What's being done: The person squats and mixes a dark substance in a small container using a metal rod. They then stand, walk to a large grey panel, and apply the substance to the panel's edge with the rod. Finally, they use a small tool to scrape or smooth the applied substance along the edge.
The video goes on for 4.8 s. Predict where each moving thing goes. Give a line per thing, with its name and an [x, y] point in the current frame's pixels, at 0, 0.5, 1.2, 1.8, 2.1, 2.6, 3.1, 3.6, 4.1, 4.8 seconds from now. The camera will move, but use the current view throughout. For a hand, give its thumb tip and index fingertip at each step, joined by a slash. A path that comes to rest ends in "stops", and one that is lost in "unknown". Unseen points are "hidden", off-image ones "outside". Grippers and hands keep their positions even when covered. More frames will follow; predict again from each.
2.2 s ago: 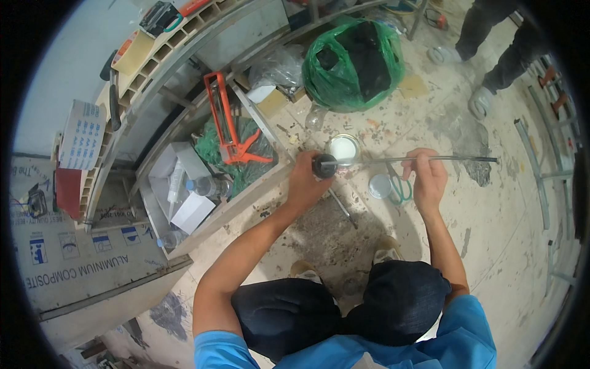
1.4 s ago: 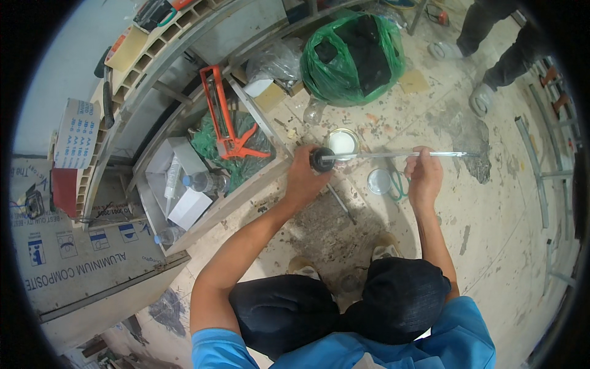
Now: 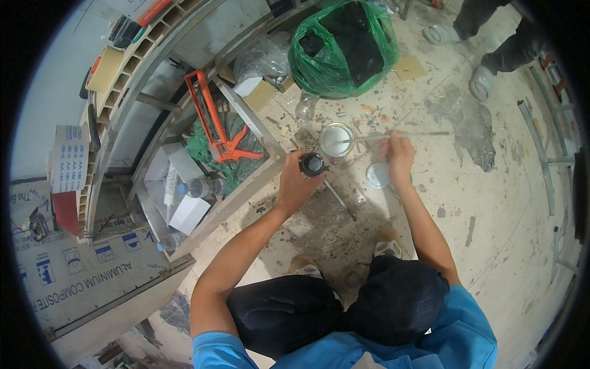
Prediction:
small container of dark paint: [312, 164] [316, 158] [324, 150] [305, 190] [309, 190] [312, 188] [312, 185] [310, 182] [310, 160] [308, 156]
long flat metal rod: [395, 137] [405, 137] [408, 136] [315, 177] [314, 182] [330, 176] [342, 180] [366, 169] [399, 141] [393, 133]
left hand: [322, 174]/[306, 153] [326, 168]/[308, 145] [336, 162]/[317, 138] [316, 196]/[301, 179] [318, 197]/[304, 180] [322, 195]/[306, 178] [323, 192]/[306, 175] [321, 190]/[305, 172] [318, 172]/[307, 147] [318, 166]/[304, 144]
right hand: [396, 131]/[386, 133] [421, 131]/[410, 132] [391, 137]/[383, 136] [306, 194]/[313, 187] [305, 195]/[314, 188] [317, 193]/[324, 187] [328, 191]/[327, 186] [342, 179]/[341, 177] [403, 135]/[391, 137] [390, 129]/[381, 131]

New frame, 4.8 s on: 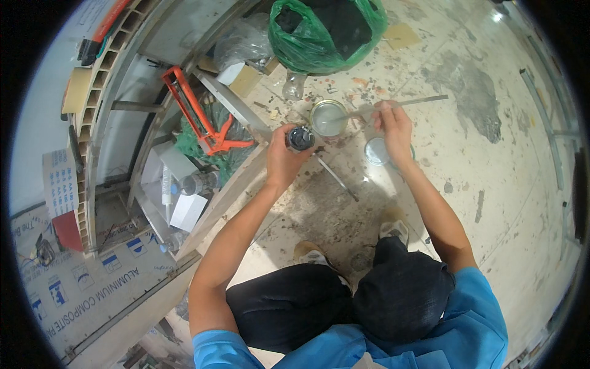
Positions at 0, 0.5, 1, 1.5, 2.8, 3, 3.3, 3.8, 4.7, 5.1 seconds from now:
small container of dark paint: [300, 138] [302, 137] [308, 132] [300, 163] [299, 170] stops
long flat metal rod: [389, 106] [402, 111] [394, 92] [304, 137] [262, 198] [251, 193] [254, 186] stops
round metal can lid: [377, 151] [377, 151] [377, 151] [377, 151] [377, 151] [377, 151] [377, 151] [377, 151] [358, 165] [358, 168]
left hand: [311, 148]/[294, 126] [314, 147]/[296, 125] [323, 143]/[301, 119] [313, 170]/[295, 151] [272, 190]/[270, 186] [264, 188]/[261, 186] [260, 187]/[257, 184] stops
right hand: [386, 102]/[376, 104] [412, 104]/[401, 106] [390, 88]/[380, 91] [293, 163]/[294, 156] [288, 187]/[283, 173] [355, 140]/[356, 131] [389, 142]/[393, 139] [387, 147]/[390, 147] [365, 153]/[370, 148] [369, 156]/[375, 152]

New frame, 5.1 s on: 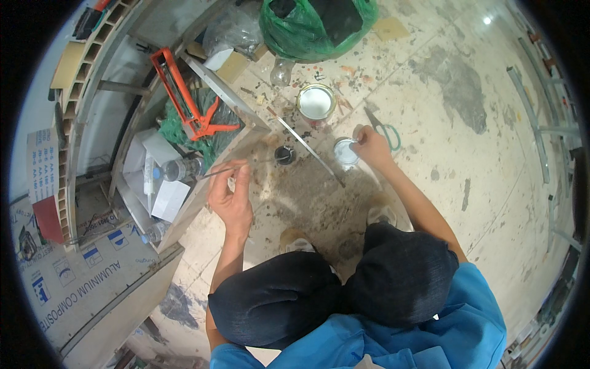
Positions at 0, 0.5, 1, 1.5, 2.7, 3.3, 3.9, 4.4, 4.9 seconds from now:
small container of dark paint: [285, 155] [285, 155] [285, 155] [285, 155] [285, 155] [289, 154] [306, 114] [326, 120] [341, 124]
long flat metal rod: [243, 165] [240, 166] [240, 168] [241, 164] [266, 148] [301, 134] [376, 17] [464, 35] [479, 44]
round metal can lid: [346, 151] [350, 129] [315, 101] [311, 103] [315, 92] stops
left hand: [245, 167]/[242, 166] [243, 168]/[240, 165] [241, 171]/[239, 170] [245, 166]/[243, 165] [268, 154]/[257, 142] [301, 159]/[282, 141] [321, 132]/[300, 94] [337, 139]/[324, 98] [352, 146]/[339, 100]
right hand: [355, 143]/[361, 139] [360, 119]/[362, 113] [324, 123]/[315, 117] [317, 102]/[307, 85] [281, 153]/[277, 144] [290, 148]/[293, 145] [317, 96]/[318, 95] [367, 93]/[364, 91] [393, 117]/[379, 111]

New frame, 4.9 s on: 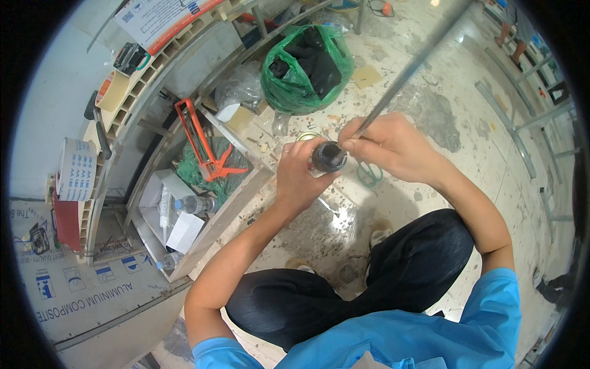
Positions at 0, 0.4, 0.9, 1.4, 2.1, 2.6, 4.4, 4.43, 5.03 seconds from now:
long flat metal rod: [401, 81] [419, 88] [415, 90] [409, 81] [430, 101] [432, 109] [425, 101] [421, 100] [416, 92]
left hand: [337, 174]/[325, 140] [337, 172]/[328, 141] [336, 172]/[327, 141] [335, 172]/[324, 141] [337, 173]/[321, 140] [336, 171]/[318, 139] [332, 170]/[311, 140] stops

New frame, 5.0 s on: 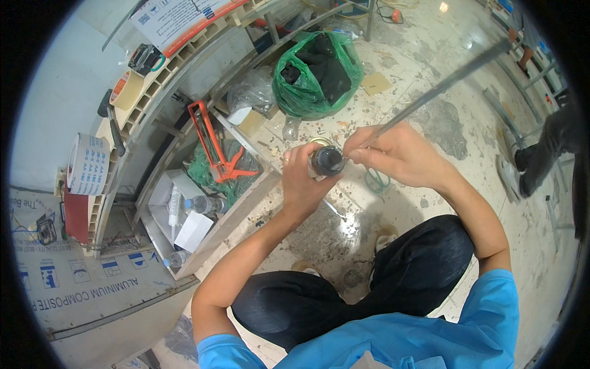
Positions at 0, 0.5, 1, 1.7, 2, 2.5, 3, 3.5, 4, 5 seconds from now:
long flat metal rod: [421, 101] [401, 126] [435, 122] [432, 124] [420, 112] [422, 112] [403, 126] [430, 124] [432, 126] [422, 114]

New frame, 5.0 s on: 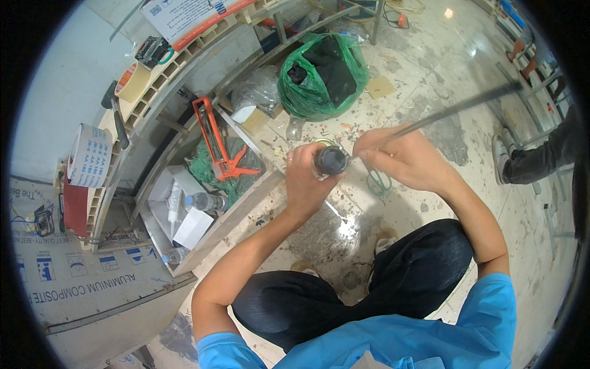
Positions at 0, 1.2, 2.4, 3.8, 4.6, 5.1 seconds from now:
long flat metal rod: [429, 119] [424, 118] [417, 114] [427, 123] [420, 111] [420, 114]

